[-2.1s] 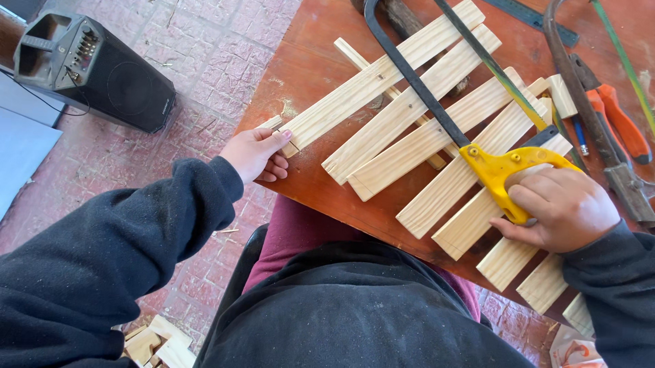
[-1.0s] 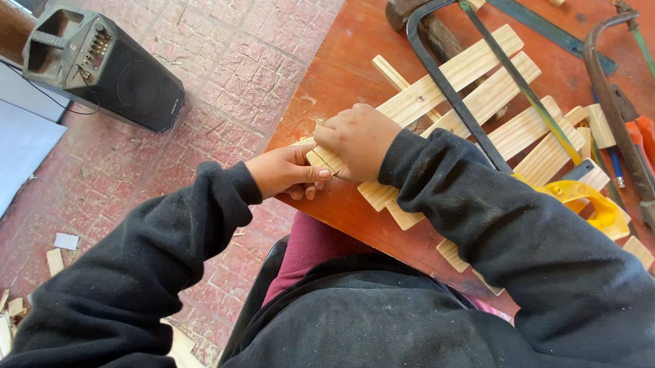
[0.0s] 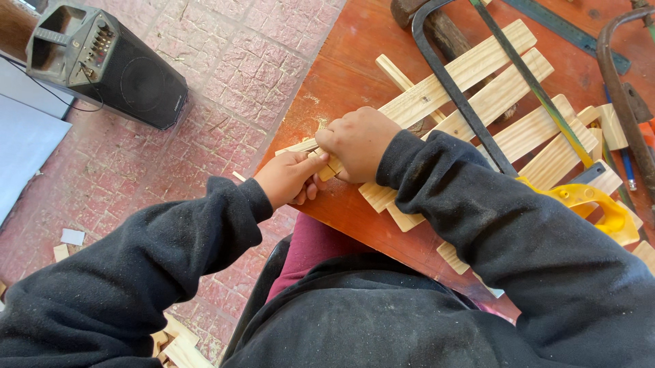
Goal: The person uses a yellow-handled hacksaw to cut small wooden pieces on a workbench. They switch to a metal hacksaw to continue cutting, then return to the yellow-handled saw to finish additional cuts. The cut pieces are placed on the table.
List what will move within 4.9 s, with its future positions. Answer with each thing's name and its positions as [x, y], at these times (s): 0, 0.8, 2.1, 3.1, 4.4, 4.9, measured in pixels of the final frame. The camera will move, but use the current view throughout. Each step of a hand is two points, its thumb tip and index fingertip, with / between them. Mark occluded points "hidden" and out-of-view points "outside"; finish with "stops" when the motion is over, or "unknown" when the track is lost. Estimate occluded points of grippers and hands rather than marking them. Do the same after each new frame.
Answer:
yellow-handled hacksaw: [521, 181] [521, 181] [521, 181] [521, 181] [536, 162] [484, 197]
slatted pine wood panel: [549, 167] [555, 167] [550, 171] [524, 203] stops
small thin wooden strip: [299, 148] [300, 147] [307, 167] [320, 168] [330, 172] [324, 166]
left hand: [324, 153]/[325, 184] [332, 156]/[320, 177] [314, 196]/[308, 169] [329, 191]/[314, 150] [340, 210]/[339, 188] [333, 182]/[328, 169]
right hand: [339, 166]/[332, 146] [336, 159]/[332, 146] [340, 176]/[326, 139] [418, 198]/[413, 166] [553, 248]/[576, 236] [514, 292]/[517, 271]

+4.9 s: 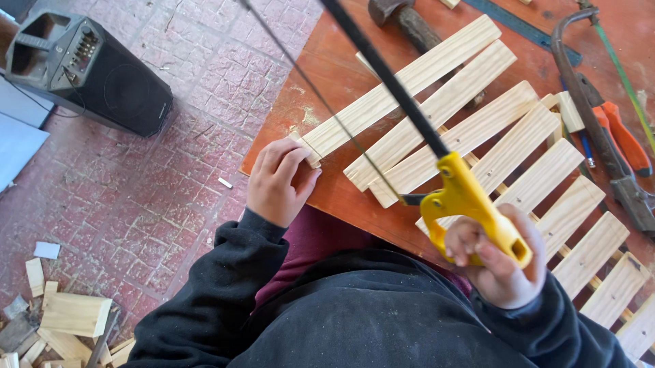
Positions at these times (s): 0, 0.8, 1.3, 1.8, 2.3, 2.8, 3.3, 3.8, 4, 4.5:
yellow-handled hacksaw: [450, 166] [377, 159] [365, 160] [358, 151] [377, 168] [356, 151] [346, 154] [360, 180] [335, 154] [362, 177]
left hand: [314, 166]/[309, 152] [321, 165]/[312, 162] [320, 163]/[309, 161] stops
right hand: [480, 247]/[481, 227] [412, 227]/[409, 216] [395, 223]/[396, 227] [394, 212]/[391, 215] [398, 222]/[396, 224] [388, 218]/[388, 222] [380, 215]/[382, 215] [389, 230]/[397, 233] [377, 214]/[384, 220] [389, 229]/[393, 234]

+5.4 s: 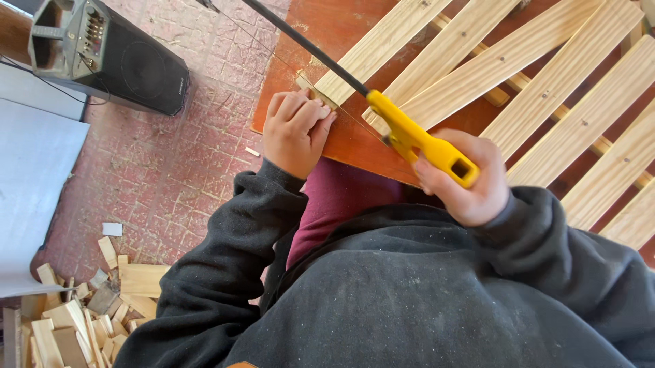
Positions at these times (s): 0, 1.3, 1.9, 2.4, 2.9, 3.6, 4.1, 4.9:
yellow-handled hacksaw: [376, 99] [303, 25] [331, 57] [331, 54] [366, 107] [336, 37] [364, 76] [373, 95]
right hand: [410, 160]/[418, 172] [356, 85]/[358, 84] [378, 124]/[378, 111] [375, 124]/[377, 122] [410, 169]/[419, 172] [374, 119]/[380, 115] [411, 152]/[407, 144] [423, 168]/[424, 164]

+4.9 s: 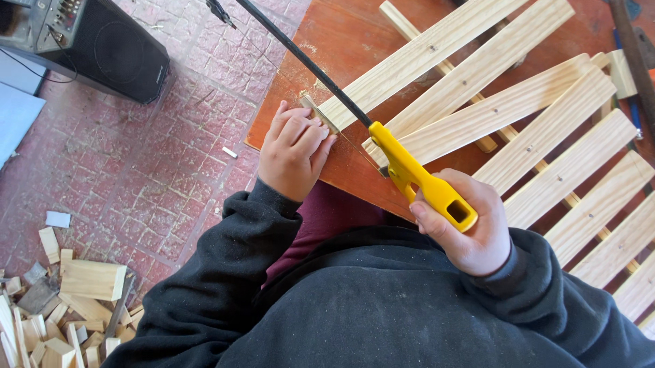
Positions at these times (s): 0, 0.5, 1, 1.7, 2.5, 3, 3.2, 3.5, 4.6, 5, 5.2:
yellow-handled hacksaw: [378, 131] [346, 91] [384, 86] [410, 145] [394, 136] [376, 99] [377, 120] [383, 126] [419, 161] [394, 134] [388, 127]
right hand: [419, 209]/[419, 204] [376, 156]/[379, 160] [413, 173]/[419, 168] [446, 218]/[442, 214] [420, 191]/[427, 210] [402, 182]/[405, 173] [413, 197]/[413, 193] [421, 202]/[420, 201] [441, 214]/[441, 225] [425, 204]/[428, 213] [418, 200]/[425, 210]

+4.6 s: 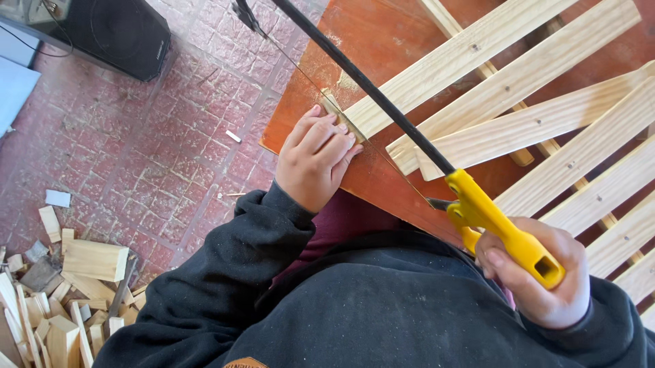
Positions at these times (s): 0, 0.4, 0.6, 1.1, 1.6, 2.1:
yellow-handled hacksaw: [458, 181] [435, 151] [427, 142] [399, 112] [384, 95] [397, 124]
right hand: [481, 244]/[479, 254] [465, 233]/[467, 241] [456, 226]/[463, 237] [439, 206]/[448, 212] [424, 186]/[429, 190] [439, 204]/[445, 206]

